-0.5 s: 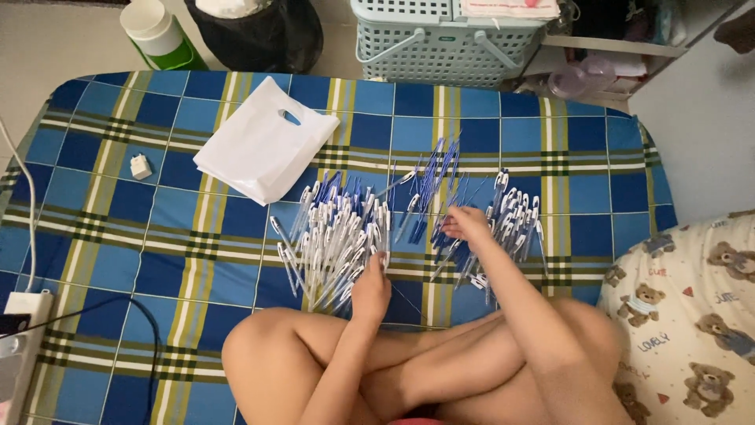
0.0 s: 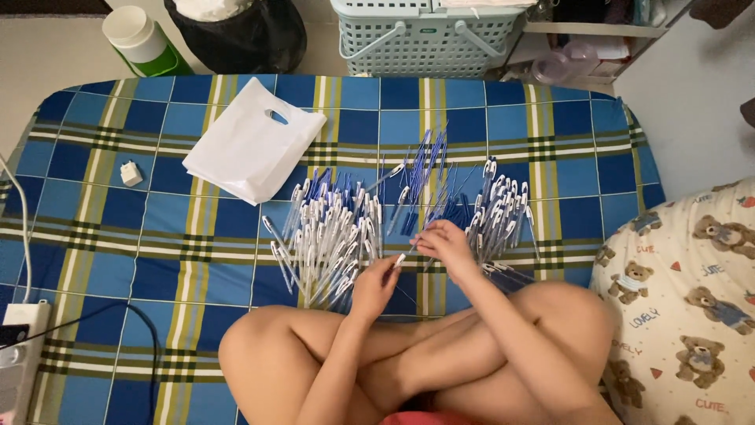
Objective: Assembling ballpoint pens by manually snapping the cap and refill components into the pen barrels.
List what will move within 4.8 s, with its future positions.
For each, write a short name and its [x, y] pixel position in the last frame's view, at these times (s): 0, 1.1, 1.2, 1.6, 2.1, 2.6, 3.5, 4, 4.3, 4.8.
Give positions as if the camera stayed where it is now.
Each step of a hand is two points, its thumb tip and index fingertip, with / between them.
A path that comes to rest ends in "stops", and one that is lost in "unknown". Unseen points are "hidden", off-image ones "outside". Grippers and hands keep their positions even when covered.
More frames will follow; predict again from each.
thin blue pen refill: [415, 241] [404, 247] [402, 249] hidden hidden hidden hidden hidden hidden hidden
small blue pen cap: hidden hidden hidden hidden hidden [447, 222] [406, 234] [403, 236] [400, 241] [400, 244]
right hand: [421, 232]/[425, 227] [402, 252]/[408, 219] [401, 251]/[403, 232] [402, 258]/[396, 227] [450, 218]/[456, 220] [443, 220]/[454, 224] [407, 224]/[409, 225] [405, 225]/[406, 227] [402, 228]/[401, 232] [402, 233]/[401, 238]

